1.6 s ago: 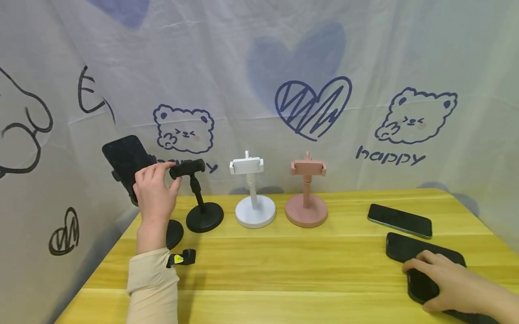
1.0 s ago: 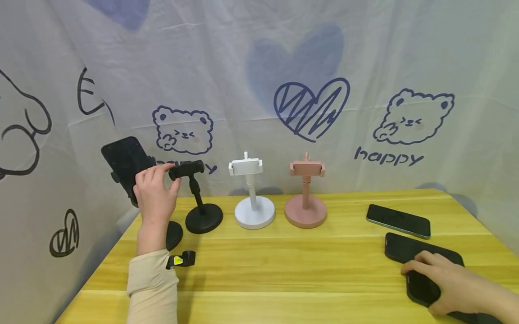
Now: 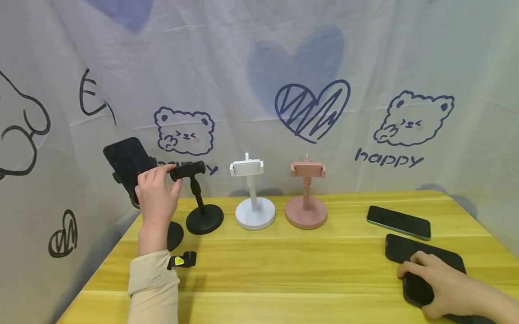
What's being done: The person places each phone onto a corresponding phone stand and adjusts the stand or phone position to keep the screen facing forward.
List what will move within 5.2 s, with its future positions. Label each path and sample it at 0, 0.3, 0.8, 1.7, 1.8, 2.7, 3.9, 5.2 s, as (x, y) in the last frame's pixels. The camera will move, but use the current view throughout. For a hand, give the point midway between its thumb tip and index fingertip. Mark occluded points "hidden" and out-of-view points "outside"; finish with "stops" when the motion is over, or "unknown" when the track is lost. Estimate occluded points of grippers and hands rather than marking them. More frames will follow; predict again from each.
black smartphone: (446, 303) (446, 302) (444, 301) (437, 291) (436, 291) (430, 269) (423, 257) (377, 244)
right hand: (401, 287) (400, 286) (397, 283) (388, 271) (389, 269) (386, 256) (384, 244) (343, 237)

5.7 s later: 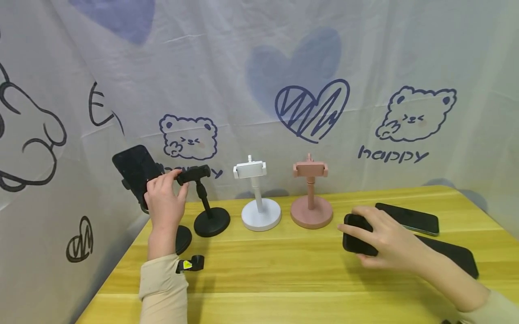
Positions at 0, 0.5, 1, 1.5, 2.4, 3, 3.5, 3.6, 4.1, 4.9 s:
black smartphone: (371, 240) (361, 242) (349, 242) (339, 241) (327, 240) (314, 237) (310, 235) (309, 235) (303, 231) (294, 230)
right hand: (340, 237) (332, 239) (321, 240) (314, 242) (303, 241) (292, 239) (289, 238) (288, 237) (282, 233) (275, 233)

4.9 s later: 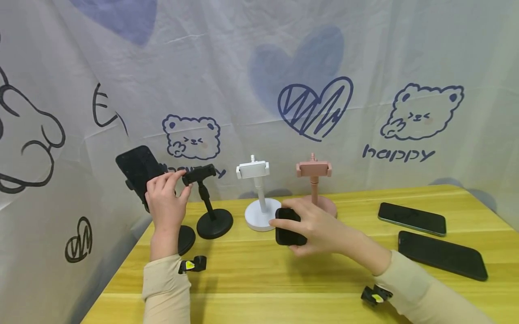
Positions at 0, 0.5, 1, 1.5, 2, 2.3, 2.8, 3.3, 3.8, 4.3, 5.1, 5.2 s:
black smartphone: (297, 229) (287, 230) (276, 228) (268, 221) (260, 217) (256, 214) (248, 208) (243, 202) (239, 200) (233, 197) (223, 194) (222, 194)
right hand: (278, 232) (269, 232) (259, 231) (251, 222) (245, 217) (240, 214) (233, 207) (229, 200) (225, 198) (219, 194) (209, 190) (207, 189)

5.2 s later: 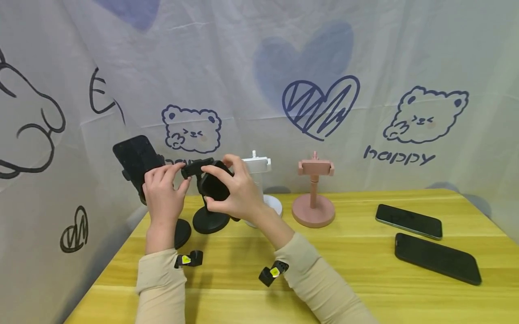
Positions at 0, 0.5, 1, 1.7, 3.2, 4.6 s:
black smartphone: (221, 189) (214, 188) (206, 184) (204, 179) (198, 175) (200, 172)
right hand: (207, 183) (200, 183) (193, 180) (190, 174) (185, 160) (189, 153)

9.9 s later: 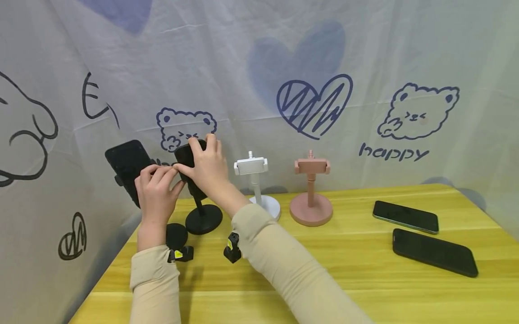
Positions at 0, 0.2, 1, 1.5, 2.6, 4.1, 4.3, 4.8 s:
left hand: (183, 174) (184, 173) (182, 175) (181, 176) (180, 175) (207, 176) (214, 178) (230, 175)
right hand: (186, 154) (187, 153) (187, 155) (191, 157) (210, 195) (276, 222) (287, 222) (312, 218)

